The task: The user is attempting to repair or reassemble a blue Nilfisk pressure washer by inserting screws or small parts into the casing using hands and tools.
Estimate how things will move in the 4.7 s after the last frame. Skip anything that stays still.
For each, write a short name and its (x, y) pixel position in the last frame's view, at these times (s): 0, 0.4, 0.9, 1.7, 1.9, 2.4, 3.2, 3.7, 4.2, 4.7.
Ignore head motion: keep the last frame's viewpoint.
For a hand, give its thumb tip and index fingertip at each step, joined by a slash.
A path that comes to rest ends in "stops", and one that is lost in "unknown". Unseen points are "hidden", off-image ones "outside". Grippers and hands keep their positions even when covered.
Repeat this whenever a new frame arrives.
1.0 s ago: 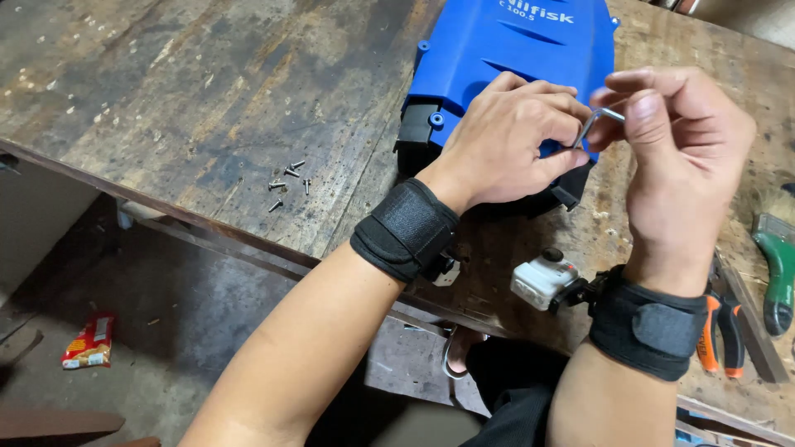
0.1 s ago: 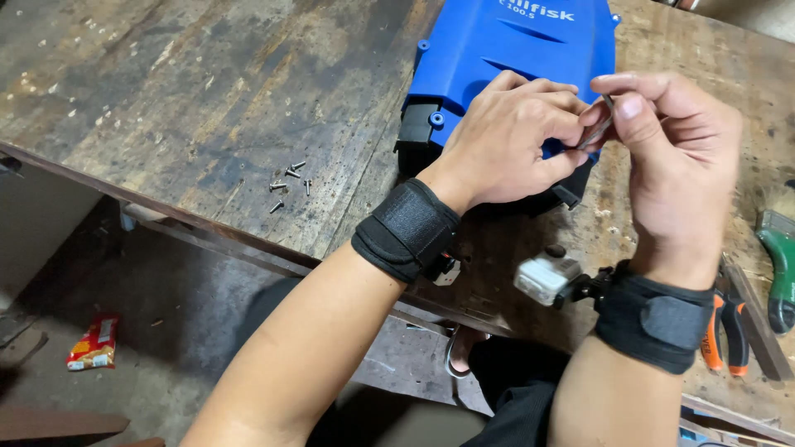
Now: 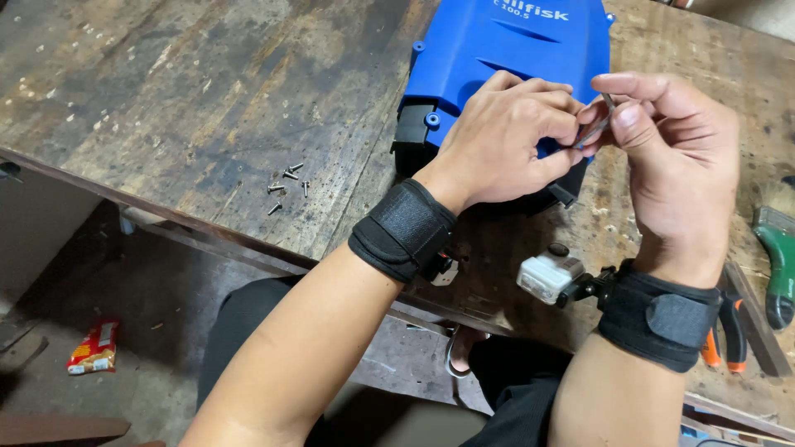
silver L-shaped hex key: (601, 122) (618, 117) (577, 124) (591, 128) (594, 128) (596, 118) (562, 136) (579, 137) (587, 138) (577, 133)
left hand: (577, 158)/(559, 149) (575, 160)/(557, 152) (574, 157)/(551, 149) (567, 158)/(565, 151) (573, 159)/(561, 152) (568, 156)/(563, 133) (581, 160)/(559, 155) (578, 168)/(553, 153) (577, 159)/(568, 143) (574, 161)/(548, 151)
right hand: (620, 103)/(604, 83) (589, 92)/(616, 113) (619, 111)/(580, 107) (624, 88)/(609, 79) (617, 85)/(605, 90) (563, 90)/(585, 113) (588, 138)/(564, 127) (584, 133)/(588, 121) (605, 86)/(589, 84) (593, 103)/(616, 129)

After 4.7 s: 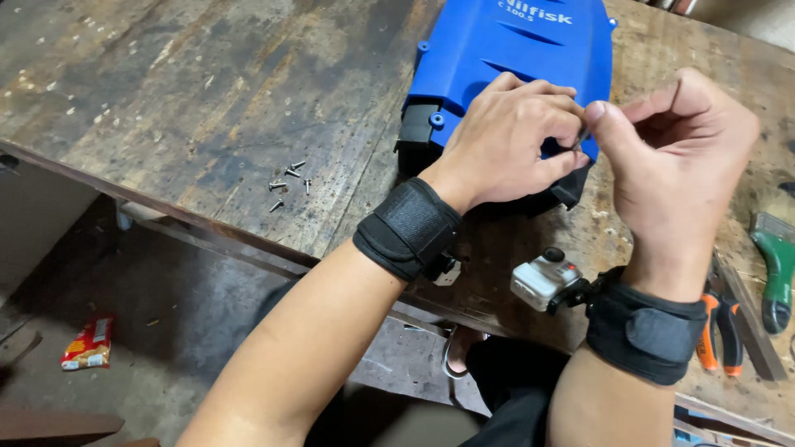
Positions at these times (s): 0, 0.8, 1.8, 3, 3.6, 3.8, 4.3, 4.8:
silver L-shaped hex key: (583, 133) (589, 131) (576, 140) hidden (578, 138) (565, 126) (568, 132) (570, 139)
right hand: (599, 102)/(622, 129) (617, 125)/(601, 115) (588, 99)/(619, 117) (577, 96)/(603, 118) (592, 121)/(569, 109) (573, 130)/(562, 108) (570, 118)/(559, 112) (581, 113)/(565, 106)

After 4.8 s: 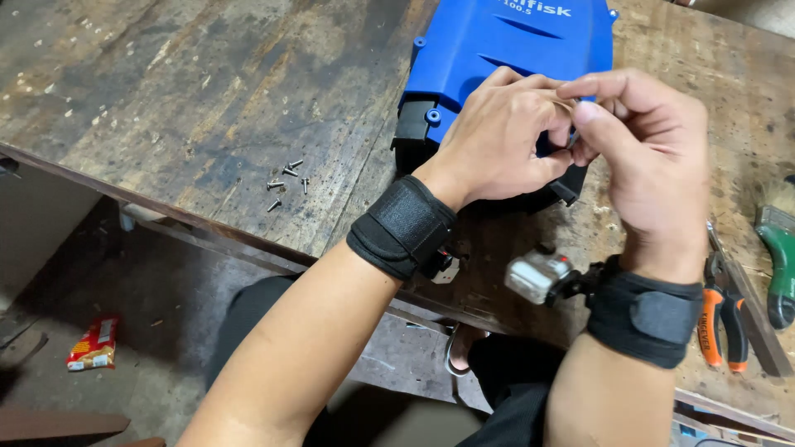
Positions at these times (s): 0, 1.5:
right hand: (583, 108)/(567, 101) (621, 122)/(586, 129)

